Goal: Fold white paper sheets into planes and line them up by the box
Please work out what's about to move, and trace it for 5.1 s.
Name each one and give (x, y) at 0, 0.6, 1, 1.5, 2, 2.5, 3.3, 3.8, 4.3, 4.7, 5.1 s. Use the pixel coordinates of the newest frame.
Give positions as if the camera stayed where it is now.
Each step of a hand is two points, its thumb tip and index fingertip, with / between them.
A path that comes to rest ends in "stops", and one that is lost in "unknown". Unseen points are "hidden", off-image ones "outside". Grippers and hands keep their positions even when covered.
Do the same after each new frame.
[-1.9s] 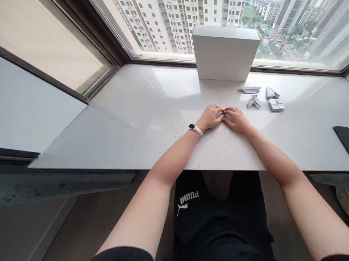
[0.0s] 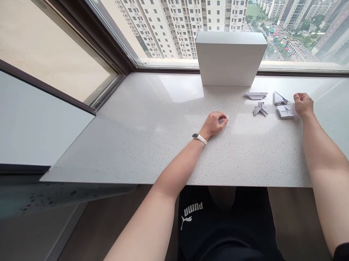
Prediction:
pile of folded white paper pieces: (269, 104) (256, 108) (241, 123) (234, 122) (237, 123) (237, 125) (234, 125) (235, 125) (229, 124) (233, 126) (233, 125)
left hand: (226, 119)/(226, 122) (224, 115)/(223, 114) (228, 119)/(225, 114) (231, 123)/(227, 119) (229, 123)/(228, 108) (219, 103)/(211, 96) (227, 119)/(214, 108) (232, 125)/(222, 102) (212, 101)/(196, 87) (226, 111)/(220, 103) (229, 119)/(223, 110)
right hand: (295, 96)/(291, 94) (247, 100)/(245, 97) (245, 119)/(246, 105) (229, 119)/(232, 104) (240, 125)/(244, 108) (239, 109)/(248, 92) (238, 118)/(248, 110) (234, 121)/(237, 110) (235, 123)/(235, 112) (249, 123)/(245, 114) (242, 140)/(244, 121)

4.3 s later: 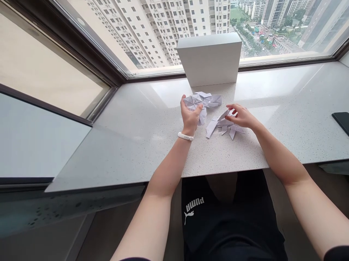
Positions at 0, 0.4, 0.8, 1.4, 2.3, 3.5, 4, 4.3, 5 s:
pile of folded white paper pieces: (217, 118) (222, 120) (223, 119) (221, 118) (162, 117) (151, 119) stops
left hand: (200, 100)/(183, 88) (214, 107)/(208, 101) (219, 115)/(213, 108) (220, 112)/(211, 102) (175, 111)/(170, 107) (195, 102)/(195, 108) (200, 108)/(198, 112) stops
right hand: (224, 118)/(224, 107) (239, 116)/(234, 109) (234, 133)/(235, 116) (235, 117)/(232, 104) (236, 106)/(233, 103) (239, 104)/(236, 105) (237, 105)/(235, 107) stops

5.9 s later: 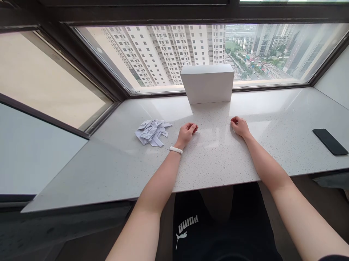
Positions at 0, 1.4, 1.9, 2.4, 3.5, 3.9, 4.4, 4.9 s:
pile of folded white paper pieces: (152, 133) (152, 133) (155, 131) (193, 130) (218, 142) (214, 143) stops
square folded white paper: hidden hidden hidden hidden (222, 131) (222, 131) (224, 129) (226, 124)
left hand: (198, 123)/(197, 127) (171, 112)/(175, 118) (159, 125)/(150, 126) (197, 132)/(192, 124) (218, 149)/(219, 133) (209, 132)/(208, 128) (214, 139)/(206, 134) (209, 134)/(204, 135)
right hand: (231, 122)/(230, 123) (232, 122)/(230, 123) (231, 122)/(230, 123) (231, 122)/(230, 122) (231, 122)/(229, 122) (223, 128)/(223, 125) (223, 134)/(225, 128) (226, 124)/(229, 122)

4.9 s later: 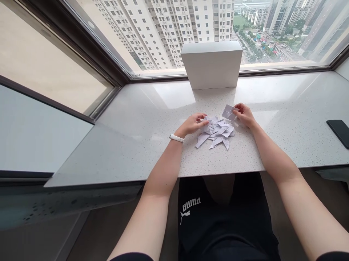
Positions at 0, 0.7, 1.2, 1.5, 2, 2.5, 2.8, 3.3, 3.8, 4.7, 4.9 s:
square folded white paper: (230, 112) (218, 117) (207, 110) (207, 111) (206, 110) (206, 110) (204, 109) (208, 110) (218, 116) stops
square folded white paper: hidden hidden hidden hidden hidden (228, 122) (224, 119) (228, 110) (221, 117) stops
left hand: (211, 122)/(206, 123) (214, 111)/(215, 117) (205, 106)/(205, 108) (205, 106)/(205, 109) (204, 106)/(204, 108) (203, 105)/(203, 108) (201, 105)/(201, 107) (205, 105)/(205, 108) (217, 112)/(218, 116) (215, 114)/(216, 117) (216, 115)/(216, 120)
right hand: (230, 112)/(233, 110) (219, 112)/(223, 110) (218, 128)/(220, 120) (222, 126)/(221, 121) (223, 118)/(227, 114) (223, 127)/(229, 120) (223, 115)/(231, 114) (231, 107)/(233, 107) (223, 112)/(227, 113) (222, 116)/(224, 116) (220, 117)/(224, 117)

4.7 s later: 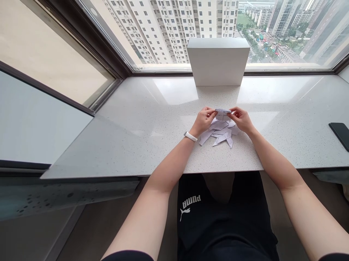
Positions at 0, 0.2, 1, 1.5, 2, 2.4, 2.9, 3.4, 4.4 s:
square folded white paper: (222, 114) (222, 115) (222, 116) (221, 114) (232, 105) (243, 97) stops
square folded white paper: (223, 115) (223, 116) (222, 117) (222, 115) (232, 106) (243, 97) (245, 96) stops
left hand: (219, 111)/(219, 115) (220, 112)/(219, 118) (217, 117)/(218, 120) (219, 114)/(218, 118) (218, 111)/(216, 114) (212, 105)/(211, 114) (210, 105)/(211, 114) (211, 104)/(211, 114) (221, 117)/(218, 112)
right hand: (226, 113)/(227, 114) (224, 115)/(227, 115) (223, 117)/(228, 117) (225, 113)/(228, 116) (235, 103)/(238, 107) (247, 99)/(249, 96) (249, 97)/(248, 97) (254, 94)/(252, 95) (228, 113)/(226, 115)

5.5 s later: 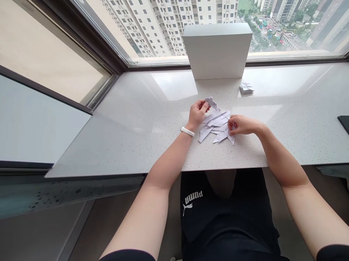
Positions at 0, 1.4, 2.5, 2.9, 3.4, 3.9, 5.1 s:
V-shaped folded white paper: (211, 103) (219, 107) (222, 111) (223, 111) (209, 101) (211, 101) (212, 102)
V-shaped folded white paper: (225, 135) (231, 117) (224, 112) (224, 112) (211, 101) (213, 101) (213, 102)
left hand: (211, 99)/(209, 103) (220, 104)/(218, 108) (223, 107)/(222, 114) (225, 109)/(224, 112) (209, 96)/(209, 103) stops
right hand: (228, 136)/(231, 131) (234, 114)/(234, 114) (223, 107)/(226, 109) (222, 108)/(225, 108) (230, 124)/(233, 120) (225, 134)/(223, 123) (224, 136)/(223, 133)

